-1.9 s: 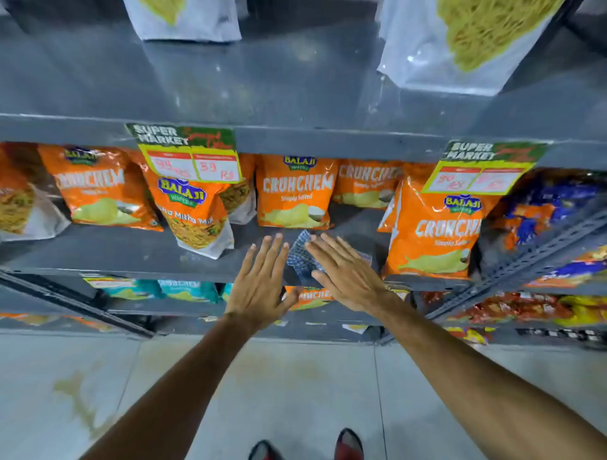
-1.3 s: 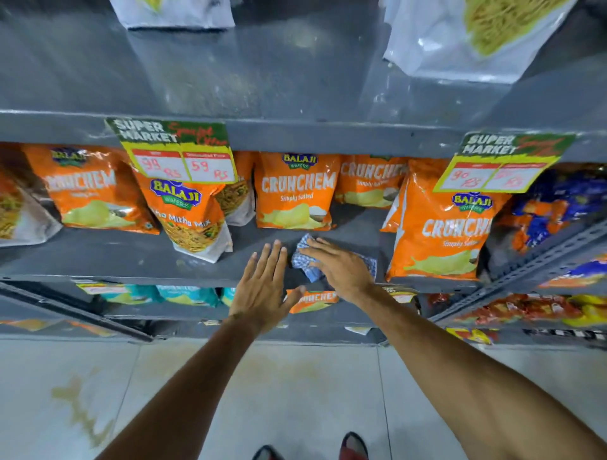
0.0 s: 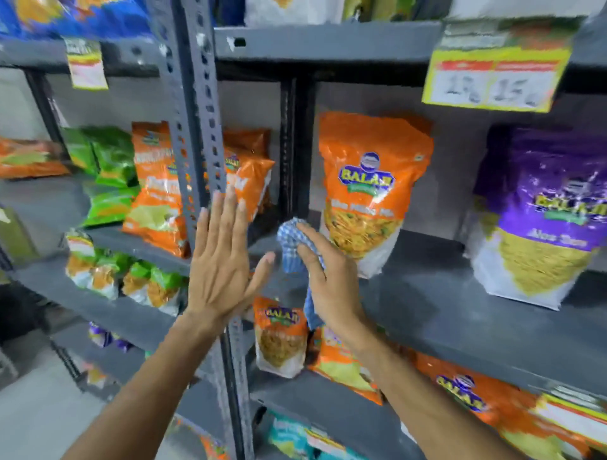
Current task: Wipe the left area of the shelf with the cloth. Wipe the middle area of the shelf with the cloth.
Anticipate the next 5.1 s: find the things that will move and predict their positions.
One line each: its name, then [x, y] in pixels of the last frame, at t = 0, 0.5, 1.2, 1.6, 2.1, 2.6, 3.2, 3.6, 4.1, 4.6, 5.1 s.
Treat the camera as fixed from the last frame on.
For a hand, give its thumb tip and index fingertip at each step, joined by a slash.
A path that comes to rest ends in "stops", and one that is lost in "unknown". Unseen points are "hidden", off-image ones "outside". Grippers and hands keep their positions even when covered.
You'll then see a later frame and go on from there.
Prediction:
blue checkered cloth: [296, 251] [297, 229] [270, 242] [287, 241] [261, 278] [287, 278] [437, 270] [425, 271] [440, 293] [433, 316] [376, 312]
left hand: [267, 246]/[236, 200] [246, 202]/[226, 164] [240, 208]/[217, 168] [238, 209]/[216, 168] [235, 207]/[216, 168] [273, 263]/[266, 225] [331, 296]/[294, 259] [329, 295]/[295, 257] [330, 296]/[295, 259] [331, 296]/[294, 260] [328, 299]/[298, 262]
right hand: [303, 247]/[299, 224] [297, 219]/[301, 215] [277, 232]/[265, 216] [272, 219]/[276, 223] [264, 267]/[252, 256] [288, 274]/[281, 258] [440, 242]/[435, 230] [409, 237]/[403, 239] [445, 275]/[430, 264] [435, 294]/[419, 280] [365, 300]/[368, 283]

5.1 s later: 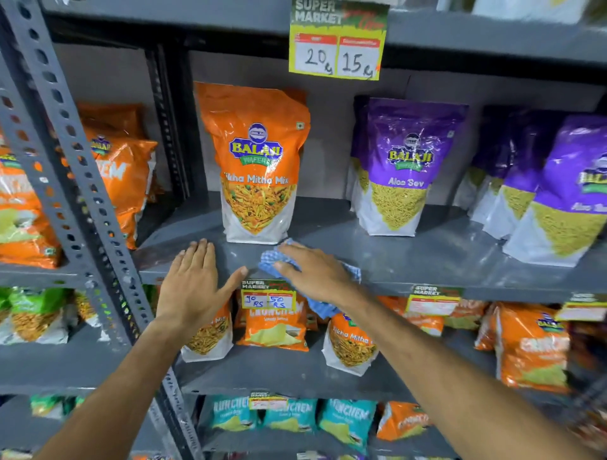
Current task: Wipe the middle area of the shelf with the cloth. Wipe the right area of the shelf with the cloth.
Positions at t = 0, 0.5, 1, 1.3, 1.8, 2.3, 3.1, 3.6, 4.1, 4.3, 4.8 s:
blue checkered cloth: [289, 270] [387, 278] [457, 231] [436, 223] [444, 251] [471, 264] [452, 289] [399, 272] [509, 291] [550, 298] [585, 253]
left hand: [244, 269]/[208, 243] [374, 288]/[340, 241] [399, 283]/[355, 236] [400, 283]/[354, 236] [403, 282]/[357, 239] [404, 284]/[359, 238] [396, 296]/[358, 237] [398, 294]/[358, 238] [559, 309]/[479, 253] [590, 304]/[492, 250] [557, 293]/[492, 243]
right hand: [278, 262]/[278, 247] [377, 256]/[375, 245] [455, 211]/[457, 216] [425, 204]/[420, 204] [441, 236]/[433, 230] [474, 242]/[464, 237] [443, 276]/[426, 265] [394, 260]/[388, 247] [505, 273]/[495, 261] [550, 281]/[535, 267] [585, 229]/[578, 228]

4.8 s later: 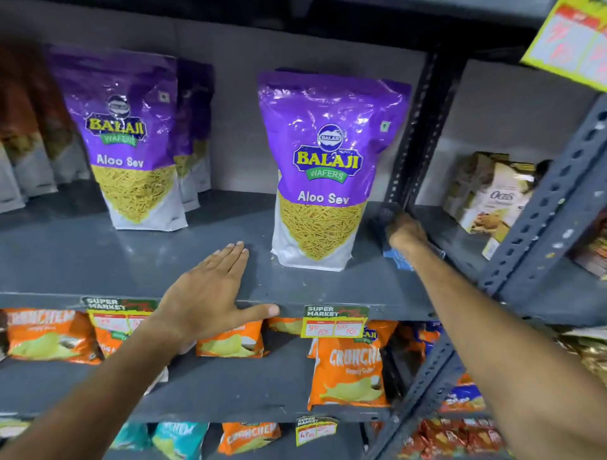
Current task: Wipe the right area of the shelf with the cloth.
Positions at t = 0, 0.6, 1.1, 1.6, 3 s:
blue checkered cloth: [395, 251] [386, 252] [375, 322] [259, 323] [232, 399]
left hand: [274, 306]/[245, 241] [274, 306]/[246, 242] [272, 310]/[245, 246] [156, 349]/[167, 262] [218, 421]/[201, 382]
right hand: [393, 224]/[394, 223] [359, 215]/[354, 221] [364, 289]/[355, 272] [261, 294]/[262, 279] [227, 391]/[226, 371]

